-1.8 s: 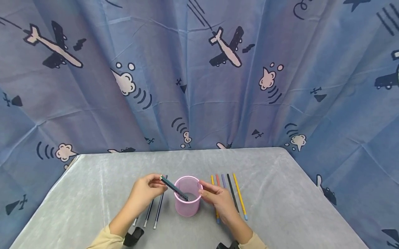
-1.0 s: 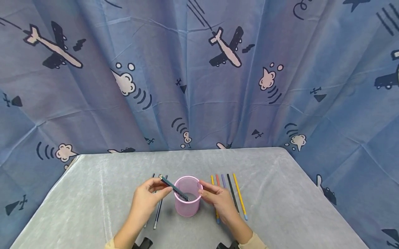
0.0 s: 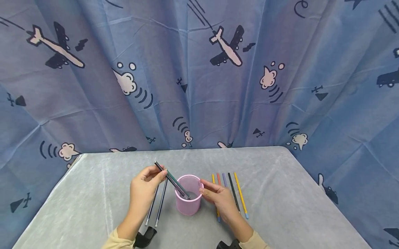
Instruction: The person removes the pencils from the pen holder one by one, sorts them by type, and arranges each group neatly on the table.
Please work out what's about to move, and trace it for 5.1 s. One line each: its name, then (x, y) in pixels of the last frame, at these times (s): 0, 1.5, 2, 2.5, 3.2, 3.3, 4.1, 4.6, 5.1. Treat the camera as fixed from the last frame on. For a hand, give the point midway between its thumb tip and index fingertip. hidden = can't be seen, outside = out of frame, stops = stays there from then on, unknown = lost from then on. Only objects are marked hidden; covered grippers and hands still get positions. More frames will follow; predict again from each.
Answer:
dark navy pencil: (171, 181) (147, 170) (144, 173) (142, 182) (137, 190) (137, 191) (138, 195) stops
left hand: (173, 170) (149, 156) (151, 155) (152, 162) (153, 172) (153, 173) (154, 180) stops

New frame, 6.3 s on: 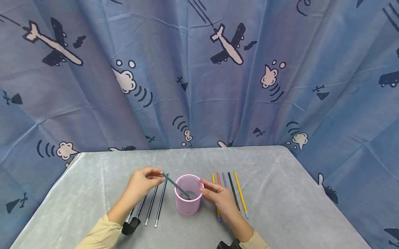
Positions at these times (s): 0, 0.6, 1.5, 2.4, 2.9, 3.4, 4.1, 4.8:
green pencil: (176, 185) (176, 185) (175, 186) (174, 179) (172, 172) (159, 165) (143, 159) (139, 172)
left hand: (171, 175) (179, 179) (181, 177) (177, 170) (173, 161) (160, 153) (146, 146) (148, 155)

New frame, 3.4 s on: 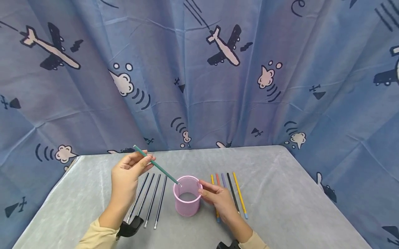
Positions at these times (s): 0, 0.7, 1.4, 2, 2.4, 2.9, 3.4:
green pencil: (158, 166) (141, 160) (137, 174) (133, 182) (132, 187) (129, 195) (129, 198)
left hand: (157, 155) (144, 148) (147, 157) (148, 163) (148, 169) (145, 179) (145, 183)

